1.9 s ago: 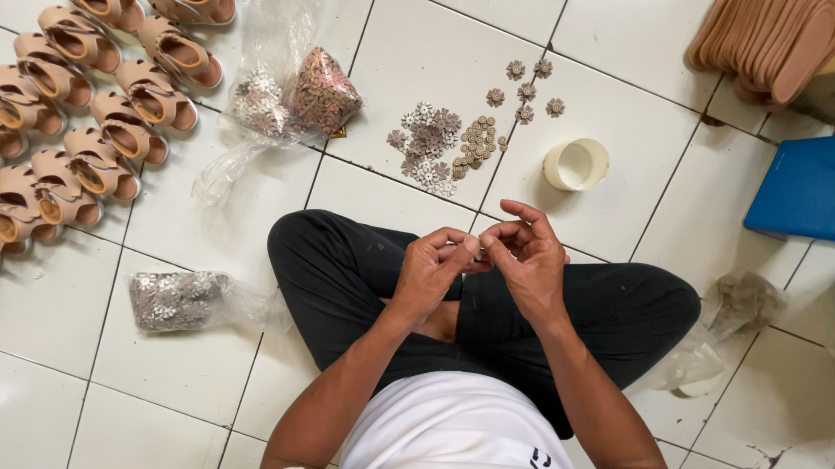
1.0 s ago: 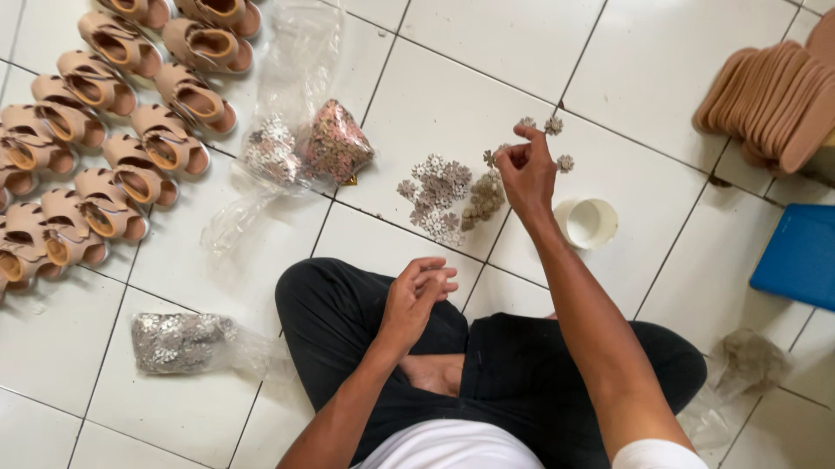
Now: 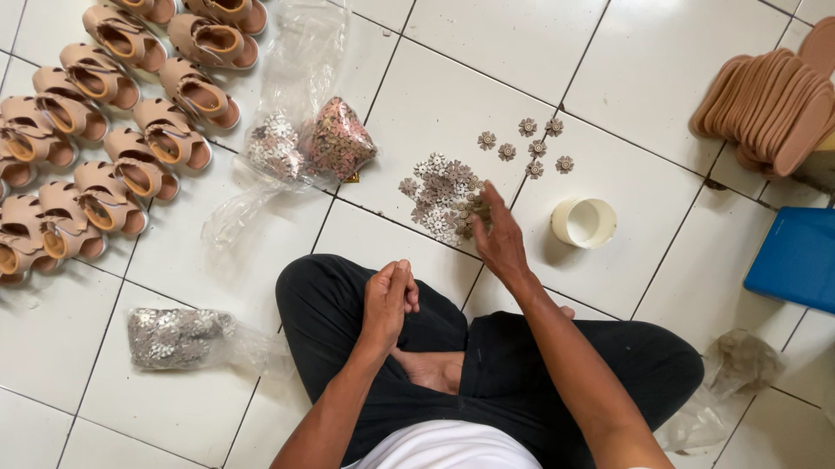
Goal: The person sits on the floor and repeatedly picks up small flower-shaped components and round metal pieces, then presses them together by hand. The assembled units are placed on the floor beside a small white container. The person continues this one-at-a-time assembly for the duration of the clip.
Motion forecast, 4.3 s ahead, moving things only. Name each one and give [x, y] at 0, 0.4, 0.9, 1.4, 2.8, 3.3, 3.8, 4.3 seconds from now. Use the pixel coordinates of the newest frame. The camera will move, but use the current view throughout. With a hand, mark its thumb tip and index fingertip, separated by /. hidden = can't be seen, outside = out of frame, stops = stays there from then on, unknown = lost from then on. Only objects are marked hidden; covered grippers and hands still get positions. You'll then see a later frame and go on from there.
flower-shaped cutout: hidden hidden hidden [469, 233] [474, 266] [476, 266] [473, 272] [453, 268]
left hand: [407, 260]/[414, 287] [418, 268]/[420, 276] [416, 259]/[420, 260] [466, 230]/[468, 224] [464, 261]/[474, 254] [467, 262]/[479, 259] [463, 263]/[474, 264] [438, 263]/[451, 264]
right hand: [475, 211]/[484, 169] [438, 183]/[431, 146] [443, 188]/[427, 159] [487, 227]/[497, 199] [484, 282]/[482, 270] [485, 284]/[479, 267] [492, 286]/[494, 275] [509, 223]/[522, 196]

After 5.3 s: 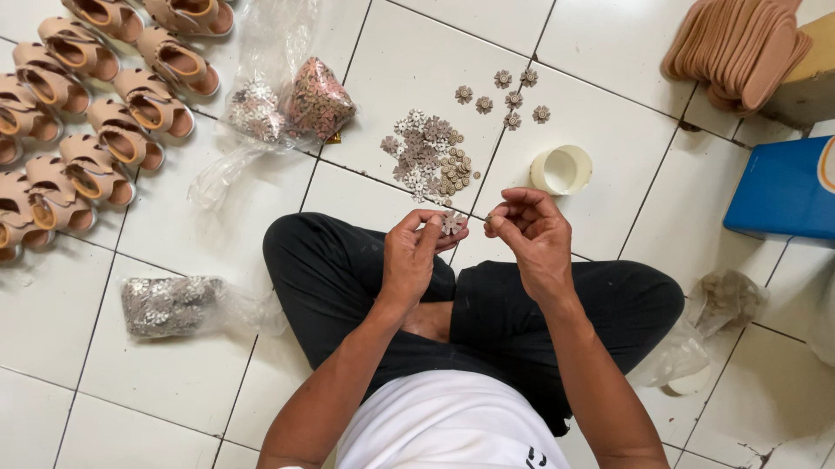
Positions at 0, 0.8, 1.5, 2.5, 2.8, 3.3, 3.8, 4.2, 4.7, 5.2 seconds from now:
flower-shaped cutout: [451, 224] [458, 231] [461, 234] [464, 235] [466, 235] [469, 236] [477, 247] [469, 244] [524, 134] [526, 131]
small round metal piece: [489, 228] [462, 234] [463, 235] [464, 237] [466, 237] [469, 236] [478, 247] [470, 244] [500, 184] [526, 131]
left hand: [439, 216]/[452, 219] [449, 224]/[462, 224] [454, 229]/[470, 229] [455, 229]/[472, 230] [457, 232]/[473, 232] [453, 228]/[469, 233] [471, 245]/[473, 240] [451, 235]/[466, 232] [428, 242]/[436, 236] [437, 241]/[437, 250]
right hand: [493, 219]/[503, 195] [470, 237]/[489, 208] [467, 241]/[484, 216] [483, 245]/[491, 227] [482, 245]/[482, 233] [506, 244]/[523, 217] [497, 248]/[511, 215] [484, 239]/[504, 205] [532, 124]/[539, 89] [488, 179]/[501, 145]

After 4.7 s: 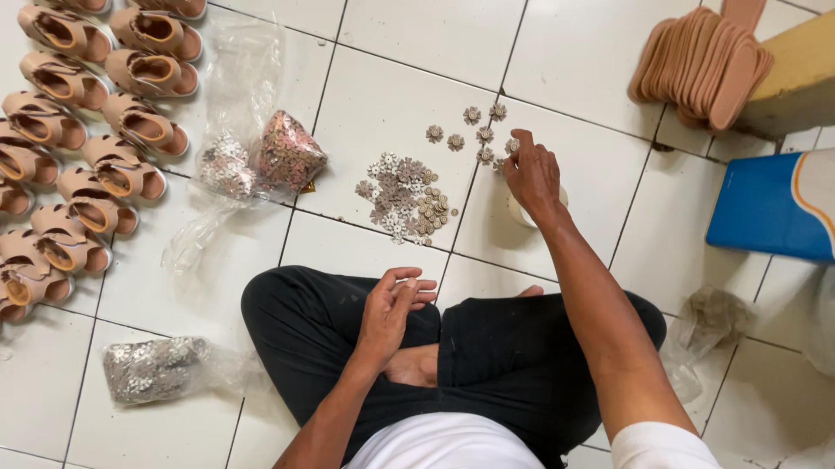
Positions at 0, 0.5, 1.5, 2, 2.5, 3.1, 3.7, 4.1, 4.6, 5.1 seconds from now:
flower-shaped cutout: hidden hidden hidden [444, 259] [435, 275] [418, 262] [432, 260] [438, 267] stops
small round metal piece: [477, 221] [500, 164] stops
left hand: [411, 281]/[421, 273] [422, 278]/[423, 286] [390, 263]/[399, 260] [417, 246]/[419, 252] [436, 265]/[440, 263] [408, 263]/[415, 255] [420, 258]/[433, 254] [429, 265]/[443, 260] stops
right hand: [507, 152]/[510, 118] [468, 210]/[478, 176] [404, 218]/[411, 186] [454, 259]/[460, 224] [474, 257]/[476, 226] [501, 209]/[521, 192] [489, 271]/[487, 256] [459, 282]/[442, 268] [458, 282]/[443, 267] [495, 284]/[495, 281]

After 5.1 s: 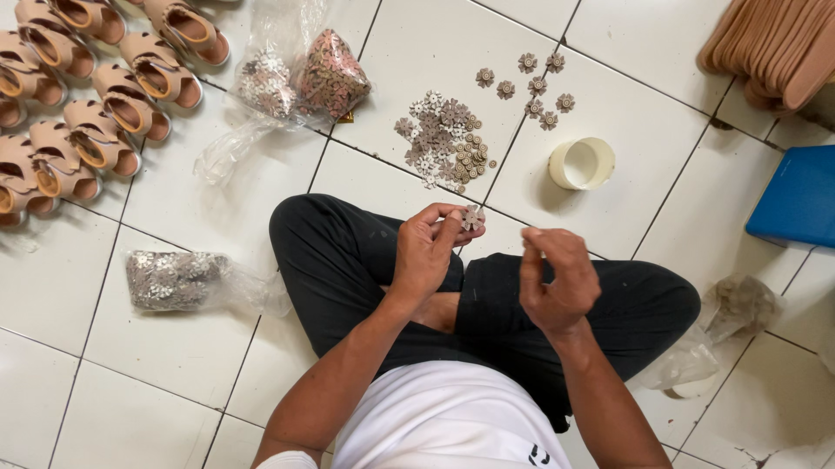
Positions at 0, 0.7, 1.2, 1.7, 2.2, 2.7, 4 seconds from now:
flower-shaped cutout: [472, 218] [445, 217] [445, 215] [464, 223] [475, 226] [475, 229] [486, 248]
small round metal piece: [492, 163] [495, 164] [503, 185] [505, 229] [476, 226] [475, 229] hidden
left hand: [460, 212]/[472, 215] [432, 214]/[444, 212] [431, 212]/[445, 211] [451, 218]/[464, 216] [462, 220]/[477, 220] [467, 224]/[481, 224] [482, 242]/[488, 238]
right hand: [530, 238]/[533, 233] [491, 159]/[500, 130] [504, 183]/[516, 167] [512, 232]/[540, 195] [492, 229]/[513, 210] [480, 235]/[502, 210] [496, 241]/[515, 209]

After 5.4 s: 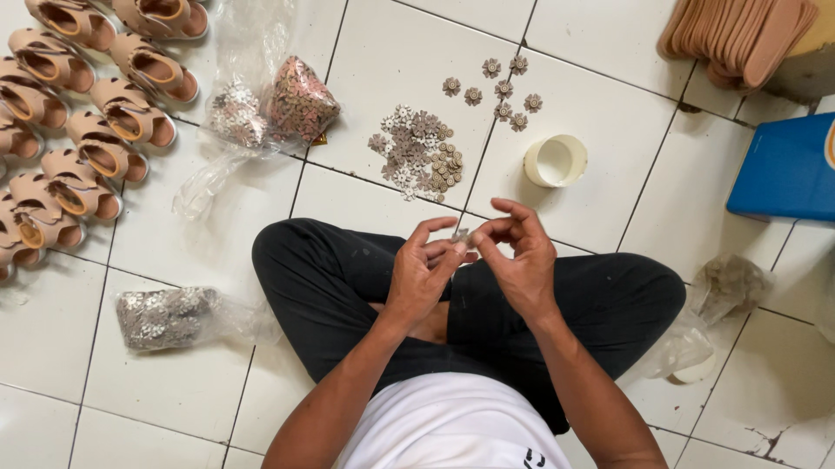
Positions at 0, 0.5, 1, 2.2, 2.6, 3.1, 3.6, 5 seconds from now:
flower-shaped cutout: [462, 238] [483, 119] stops
flower-shaped cutout: hidden hidden hidden [451, 245] [435, 234] [431, 230] [453, 224] [458, 237]
small round metal piece: [462, 238] [483, 119] stops
left hand: [460, 249]/[458, 224] [423, 248]/[425, 236] [416, 231]/[419, 260] [450, 234]/[448, 235] [424, 233]/[428, 229] [418, 228]/[428, 223] [441, 223]/[452, 216] [446, 232]/[457, 227]
right hand: [477, 235]/[494, 202] [494, 106]/[505, 77] [484, 172]/[496, 145] [459, 237]/[468, 210] [526, 170]/[549, 147] [534, 176]/[553, 164] [485, 245]/[481, 231] [481, 250]/[473, 239]

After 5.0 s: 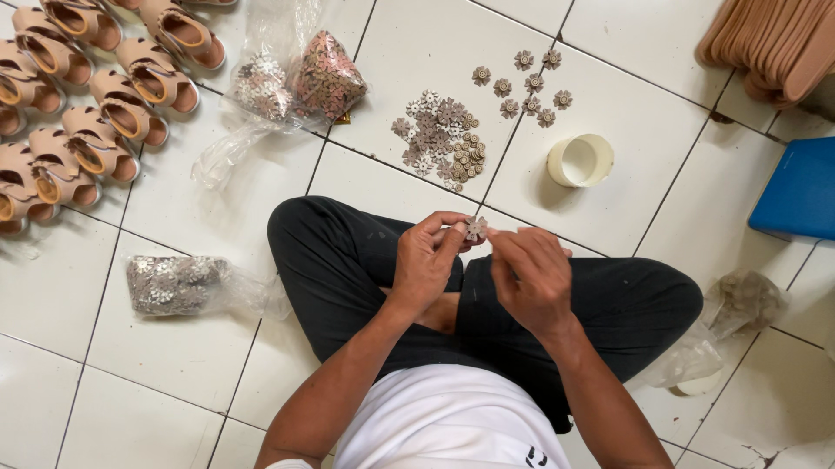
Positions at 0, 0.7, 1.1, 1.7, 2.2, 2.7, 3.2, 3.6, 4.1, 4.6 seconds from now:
flower-shaped cutout: [476, 229] [476, 228] [470, 228] [429, 226] [440, 228] [450, 224] [466, 228] [479, 231] stops
small round metal piece: hidden hidden hidden hidden [501, 164] [499, 208] [505, 235] [484, 237] stops
left hand: [464, 223]/[474, 219] [462, 225]/[474, 220] [458, 226]/[468, 220] [417, 225]/[428, 221] [429, 226]/[440, 222] [437, 222]/[449, 220] [453, 224]/[464, 220] [466, 228]/[479, 223] [467, 231]/[481, 224] [470, 235]/[482, 228]
right hand: [499, 244]/[493, 232] [500, 244]/[493, 227] [508, 231]/[506, 210] [477, 152]/[485, 125] [492, 159]/[496, 140] [507, 191]/[520, 181] [510, 234]/[525, 211] [490, 242]/[508, 224] [477, 251]/[498, 234] [480, 245]/[500, 227]

